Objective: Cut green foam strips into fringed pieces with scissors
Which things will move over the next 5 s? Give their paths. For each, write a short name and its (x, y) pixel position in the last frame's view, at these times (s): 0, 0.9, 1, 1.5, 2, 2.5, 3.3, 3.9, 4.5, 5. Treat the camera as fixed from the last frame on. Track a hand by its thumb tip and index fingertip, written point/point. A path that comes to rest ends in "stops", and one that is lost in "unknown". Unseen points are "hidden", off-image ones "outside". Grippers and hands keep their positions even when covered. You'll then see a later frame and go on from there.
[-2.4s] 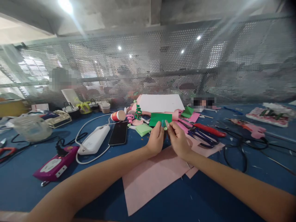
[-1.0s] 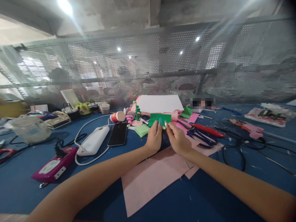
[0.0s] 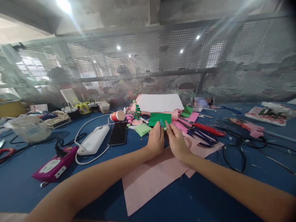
right hand: (166, 126)/(167, 133) (168, 125)/(168, 130) (167, 126)/(166, 131) (169, 120)/(164, 123) (165, 124)/(163, 124) (165, 125)/(166, 125) (164, 126)/(166, 128) (164, 125)/(166, 131) (166, 125)/(167, 132) (167, 125)/(169, 131)

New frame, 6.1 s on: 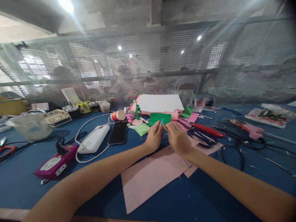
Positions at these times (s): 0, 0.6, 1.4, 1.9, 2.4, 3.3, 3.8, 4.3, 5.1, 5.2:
left hand: (164, 124)/(162, 131) (163, 127)/(161, 133) (165, 127)/(162, 134) (164, 125)/(164, 133) (168, 130)/(164, 131) (164, 130)/(161, 130) (165, 130)/(162, 129) (162, 124)/(164, 121) (162, 125)/(161, 122) (162, 126)/(161, 121)
right hand: (166, 128)/(165, 133) (168, 128)/(167, 134) (167, 129)/(168, 137) (168, 128)/(168, 134) (167, 125)/(168, 132) (169, 122)/(169, 130) (163, 127)/(165, 130) (172, 119)/(168, 127) (176, 117)/(172, 127) (174, 118)/(171, 126)

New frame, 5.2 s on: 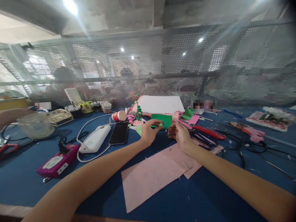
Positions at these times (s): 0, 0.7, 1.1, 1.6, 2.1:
right hand: (175, 119)/(172, 127) (170, 122)/(169, 123) stops

